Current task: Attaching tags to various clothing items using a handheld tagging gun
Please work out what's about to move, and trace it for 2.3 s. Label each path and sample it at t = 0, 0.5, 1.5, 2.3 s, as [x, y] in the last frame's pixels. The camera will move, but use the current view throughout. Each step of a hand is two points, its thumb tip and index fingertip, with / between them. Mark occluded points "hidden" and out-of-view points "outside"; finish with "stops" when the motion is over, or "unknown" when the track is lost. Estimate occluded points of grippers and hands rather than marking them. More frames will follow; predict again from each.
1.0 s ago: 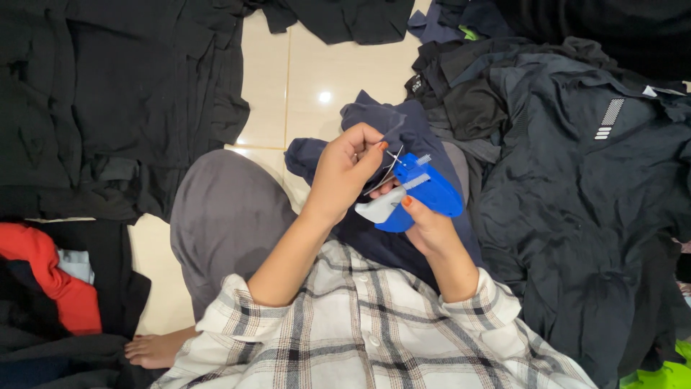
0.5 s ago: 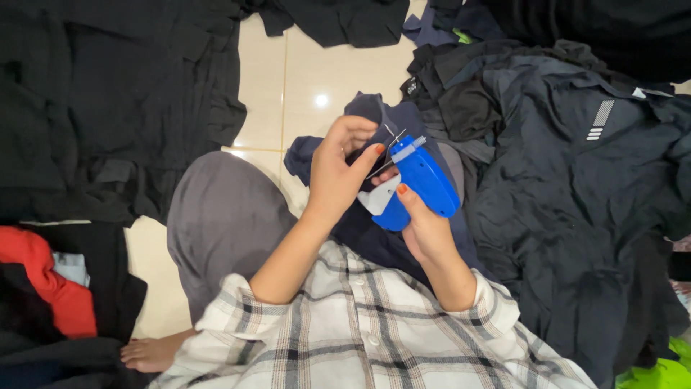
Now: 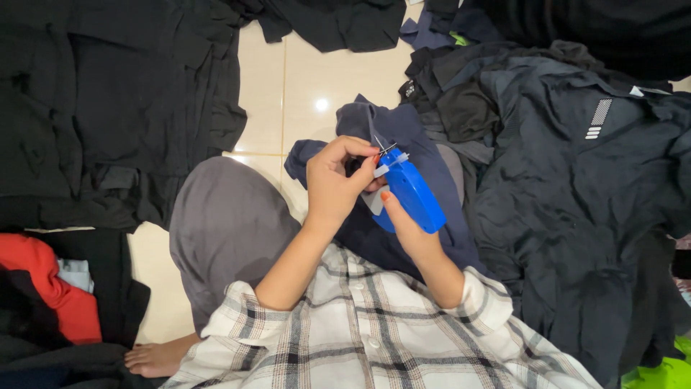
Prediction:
blue tagging gun: [408, 190] [407, 193] [402, 208] [529, 257]
black hang tag: [375, 157] [377, 155] [366, 135] [446, 127]
left hand: [380, 159]/[379, 152] [378, 159]/[376, 151] [352, 136]/[357, 130] [509, 230]/[520, 228]
right hand: [381, 190]/[381, 180] [383, 186]/[377, 200] [380, 213]/[380, 202] [504, 261]/[535, 247]

